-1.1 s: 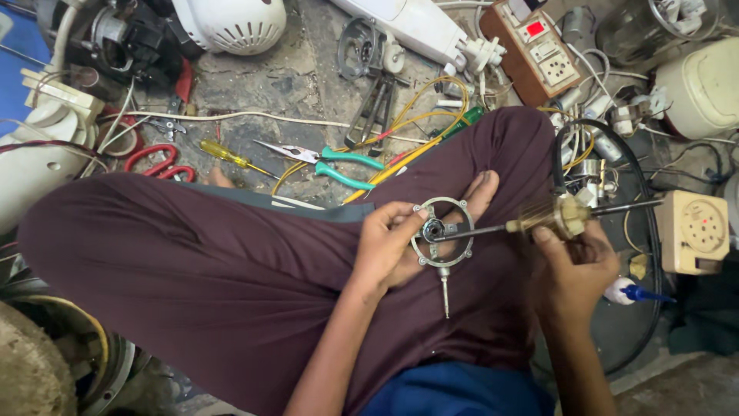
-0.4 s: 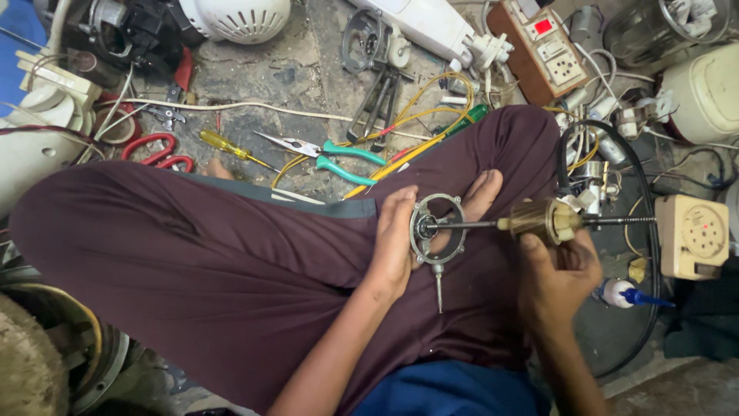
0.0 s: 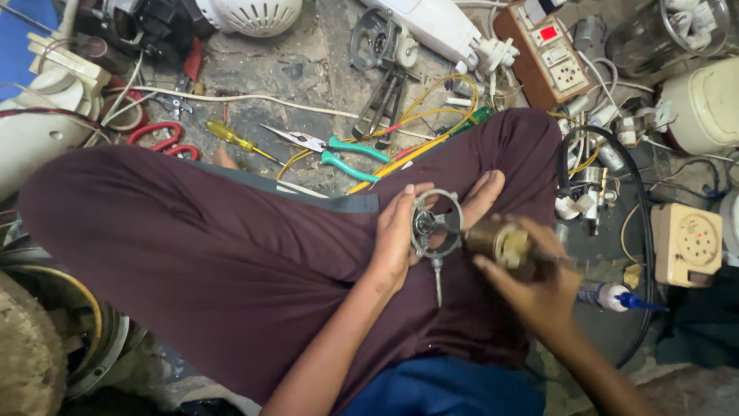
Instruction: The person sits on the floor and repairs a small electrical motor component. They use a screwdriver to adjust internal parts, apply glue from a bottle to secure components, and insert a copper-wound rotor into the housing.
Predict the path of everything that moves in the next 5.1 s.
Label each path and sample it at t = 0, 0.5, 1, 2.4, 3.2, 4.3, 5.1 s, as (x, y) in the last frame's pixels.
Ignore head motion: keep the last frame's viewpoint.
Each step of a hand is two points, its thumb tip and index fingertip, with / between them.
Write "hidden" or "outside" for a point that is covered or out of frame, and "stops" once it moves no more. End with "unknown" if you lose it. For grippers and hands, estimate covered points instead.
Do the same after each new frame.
grey metal motor end housing: (436, 224) (438, 223) (446, 228) (397, 156) (394, 149) (415, 151) (436, 165)
copper-coloured rotor with steel shaft: (499, 244) (500, 213) (506, 224) (430, 160) (428, 157) (448, 163) (459, 183)
left hand: (407, 190)/(430, 188) (408, 192)/(432, 187) (439, 196)/(443, 184) (351, 114)/(333, 108) (374, 123)/(390, 108) (400, 146)/(412, 143) (434, 173)/(429, 124)
right hand: (481, 261)/(514, 219) (484, 229)/(509, 200) (493, 240)/(509, 210) (443, 162)/(443, 157) (485, 232)/(443, 277) (532, 202)/(534, 187) (472, 191)/(467, 174)

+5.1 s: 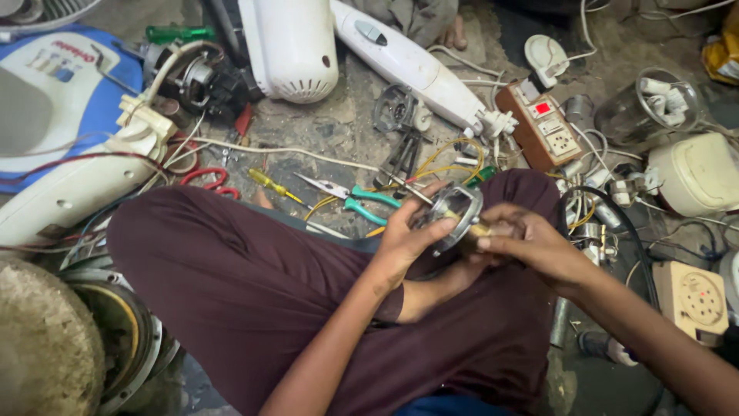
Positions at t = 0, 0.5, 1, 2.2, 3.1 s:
grey metal motor end housing: (451, 217) (456, 208) (450, 211) (433, 212) (449, 258)
copper-coloured rotor with steel shaft: (471, 232) (481, 226) (480, 229) (454, 230) (466, 287)
left hand: (450, 223)/(445, 184) (441, 216)/(444, 182) (441, 214)/(442, 180) (432, 207)/(425, 187) (428, 215)/(418, 187)
right hand: (482, 239)/(477, 225) (511, 203)/(474, 245) (482, 239)/(486, 214) (468, 230)/(456, 228) (465, 255)/(448, 229)

